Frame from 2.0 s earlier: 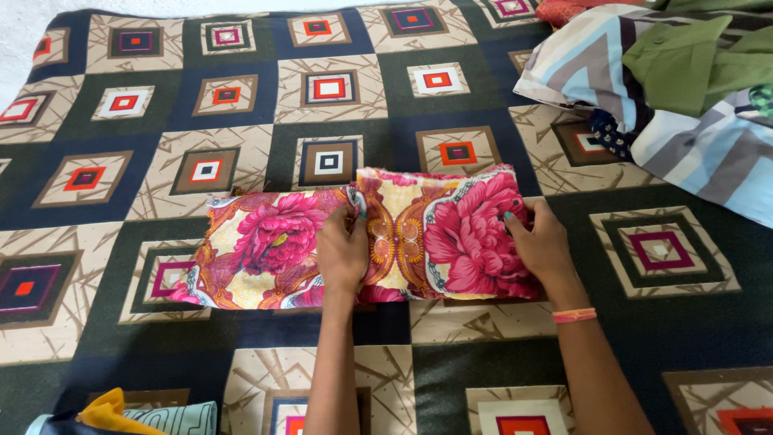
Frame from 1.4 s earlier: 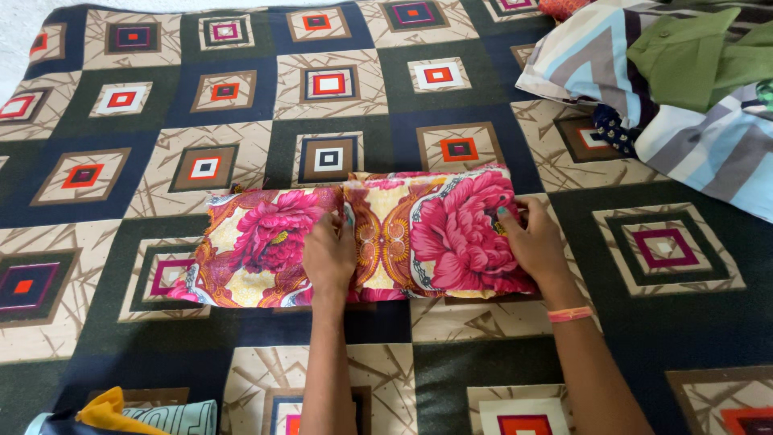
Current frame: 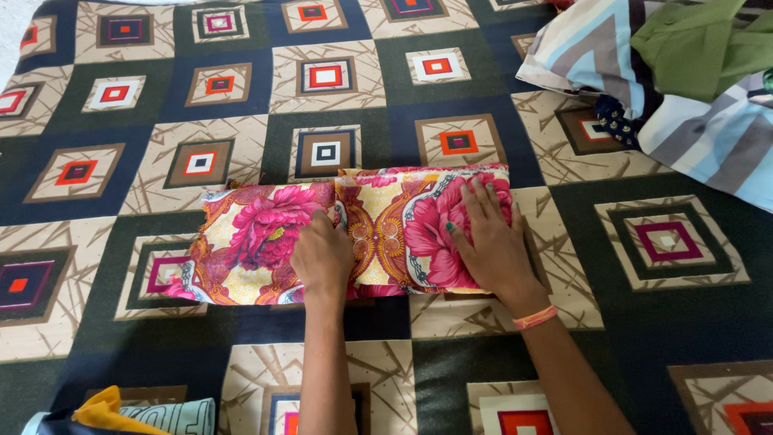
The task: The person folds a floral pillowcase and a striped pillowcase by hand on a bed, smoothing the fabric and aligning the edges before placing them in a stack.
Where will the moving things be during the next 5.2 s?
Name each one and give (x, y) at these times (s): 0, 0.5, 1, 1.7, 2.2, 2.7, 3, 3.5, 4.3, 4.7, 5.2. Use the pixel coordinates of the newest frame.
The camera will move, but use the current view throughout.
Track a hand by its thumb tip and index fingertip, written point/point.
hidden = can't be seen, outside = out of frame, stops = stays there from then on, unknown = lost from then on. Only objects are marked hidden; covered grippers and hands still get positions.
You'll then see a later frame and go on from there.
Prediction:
pink floral pillowcase: (358, 237) (361, 236) (361, 237) (356, 237) (352, 231) (500, 234) (446, 245) (401, 257) (397, 255) (394, 265) (393, 275)
left hand: (339, 227)/(327, 228) (363, 227)/(325, 201) (426, 230)/(406, 191) (427, 230)/(407, 191) (393, 216)/(359, 184) (528, 247)/(501, 212) (361, 191)/(410, 208) (339, 246)/(336, 245) (320, 233)/(301, 219) (411, 231)/(396, 198) (356, 286)/(327, 244)
right hand: (451, 228)/(467, 186) (434, 239)/(445, 198) (433, 233)/(445, 192) (491, 216)/(521, 181) (502, 221)/(488, 204) (704, 175)/(685, 155) (481, 226)/(480, 170) (434, 233)/(426, 199) (393, 265)/(403, 212) (412, 254)/(420, 208) (427, 274)/(434, 230)

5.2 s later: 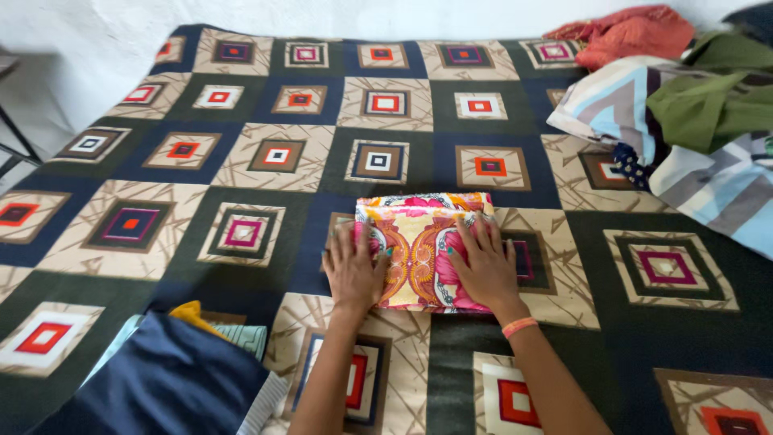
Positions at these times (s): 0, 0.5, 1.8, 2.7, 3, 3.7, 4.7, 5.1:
pink floral pillowcase: (423, 253) (424, 259) (405, 262) (400, 299) (407, 286) (426, 284) (375, 297) (180, 364)
left hand: (391, 256)/(372, 220) (368, 278)/(353, 276) (343, 269)/(349, 265) (353, 285)/(342, 290) (344, 275)/(347, 266) (364, 280)/(367, 273) (318, 316)/(309, 269) (86, 421)/(65, 378)
right hand: (451, 257)/(461, 220) (485, 261)/(479, 256) (475, 259)/(470, 256) (457, 267)/(457, 291) (461, 262)/(443, 270) (501, 247)/(470, 240) (418, 278)/(408, 251) (249, 315)/(224, 310)

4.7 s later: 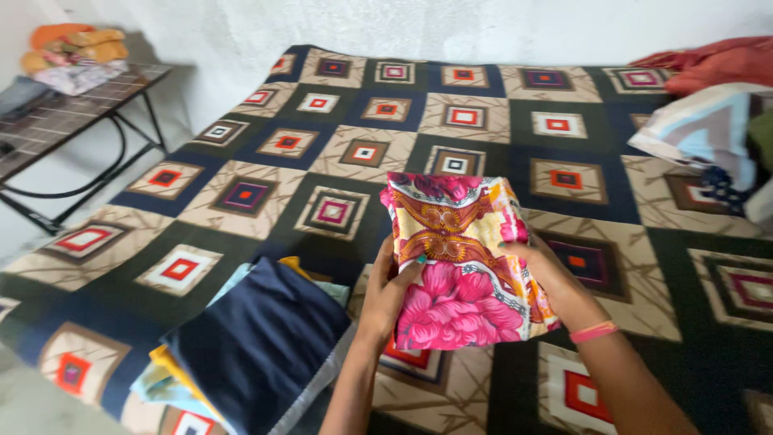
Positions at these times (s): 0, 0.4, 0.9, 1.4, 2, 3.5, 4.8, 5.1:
pink floral pillowcase: (463, 261) (320, 283) (263, 344) (245, 352) (256, 347) (243, 348) (280, 303) (280, 303)
left hand: (418, 266)/(411, 229) (258, 307)/(241, 278) (179, 378)/(175, 359) (180, 390)/(150, 383) (218, 318)/(182, 302) (289, 385)/(212, 320) (666, 342)/(657, 273) (675, 338)/(659, 283)
right hand: (503, 250)/(492, 229) (362, 259)/(339, 255) (282, 299)/(272, 271) (271, 298)/(255, 266) (223, 314)/(196, 283) (243, 349)/(222, 310) (668, 323)/(679, 272) (755, 300)/(772, 260)

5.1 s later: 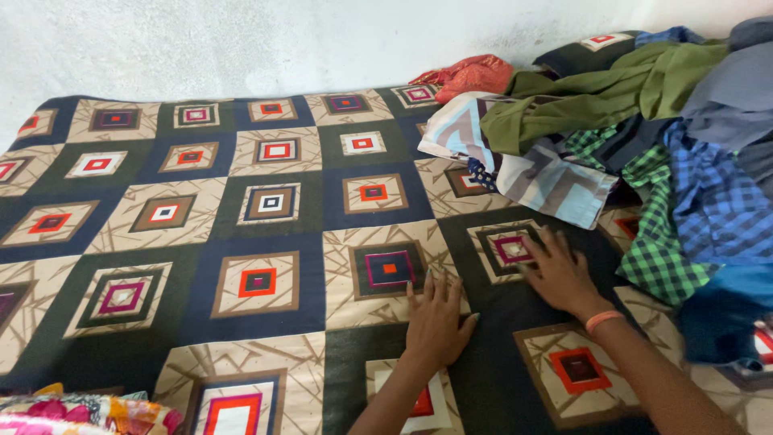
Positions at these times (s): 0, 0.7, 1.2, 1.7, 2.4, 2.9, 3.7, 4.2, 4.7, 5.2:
purple, grey and blue striped pillowcase: (556, 187) (521, 212) (355, 296) (352, 269) (341, 240) (350, 249) (314, 274) (358, 220) (379, 237) (386, 287)
left hand: (473, 320)/(455, 278) (444, 294)/(435, 266) (345, 259)/(331, 239) (211, 264)/(205, 256) (389, 277)/(377, 272) (349, 278)/(353, 266) (329, 256)/(302, 212) (145, 242)/(136, 173) (39, 151)/(67, 134) (264, 242)/(246, 221)
right hand: (522, 269)/(525, 236) (486, 214)/(482, 219) (365, 286)/(336, 262) (458, 204)/(462, 173) (437, 204)/(441, 176) (440, 207)/(449, 163) (355, 303)/(348, 247) (494, 177)/(488, 171) (525, 81)/(535, 71) (450, 215)/(456, 193)

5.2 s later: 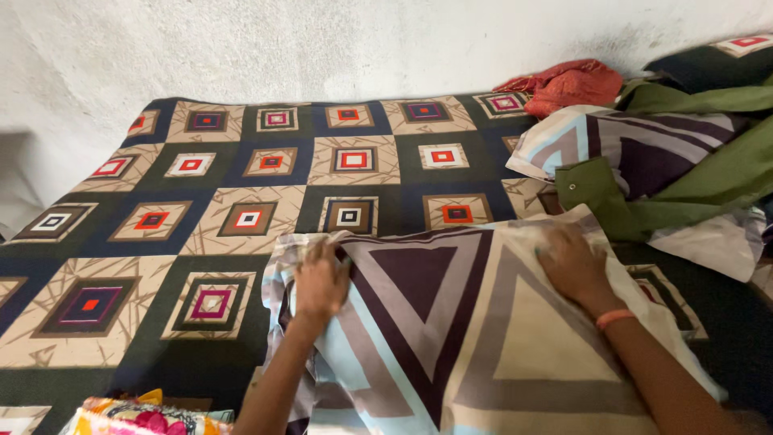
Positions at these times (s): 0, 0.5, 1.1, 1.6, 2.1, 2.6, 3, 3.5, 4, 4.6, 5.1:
purple, grey and blue striped pillowcase: (471, 326) (477, 337) (465, 327) (460, 313) (457, 327) (451, 324) (454, 324) (448, 308) (477, 303) (507, 284) (509, 246)
left hand: (345, 263)/(328, 239) (295, 328)/(265, 331) (441, 300)/(428, 253) (465, 358)/(456, 329) (390, 303)/(390, 285) (422, 318)/(434, 290) (435, 330)/(461, 299) (482, 353)/(479, 338) (517, 391)/(486, 352) (425, 390)/(442, 380) (294, 197)/(293, 190)
right hand: (542, 248)/(551, 225) (647, 299)/(663, 308) (482, 300)/(464, 261) (499, 346)/(495, 336) (504, 293)/(487, 284) (476, 313)/(472, 298) (483, 314)/(465, 270) (498, 307)/(483, 288) (569, 268)/(570, 253) (644, 232)/(635, 226) (760, 110)/(760, 89)

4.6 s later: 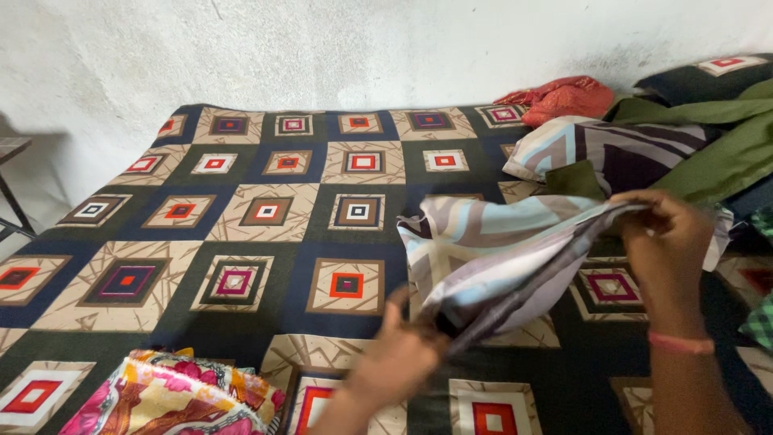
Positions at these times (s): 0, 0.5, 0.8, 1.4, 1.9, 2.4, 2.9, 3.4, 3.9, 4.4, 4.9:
purple, grey and blue striped pillowcase: (501, 260) (500, 212) (448, 243) (443, 264) (446, 340) (448, 329) (448, 319) (455, 322) (456, 346) (464, 369) (466, 370)
left hand: (424, 355)/(440, 346) (316, 160)/(315, 155) (309, 122)/(299, 117) (325, 347)/(345, 337) outside (366, 245)/(349, 254) (349, 251)/(348, 253) (440, 310)/(424, 272) (449, 429)/(441, 390) outside outside
right hand: (624, 210)/(616, 205) (716, 94)/(716, 76) (593, 121)/(587, 116) (590, 311)/(592, 302) (594, 425)/(583, 430) (509, 254)/(519, 261) (505, 235)/(511, 238) (528, 253)/(528, 260) (541, 307)/(538, 315) (566, 374)/(585, 382) (576, 394)/(583, 402)

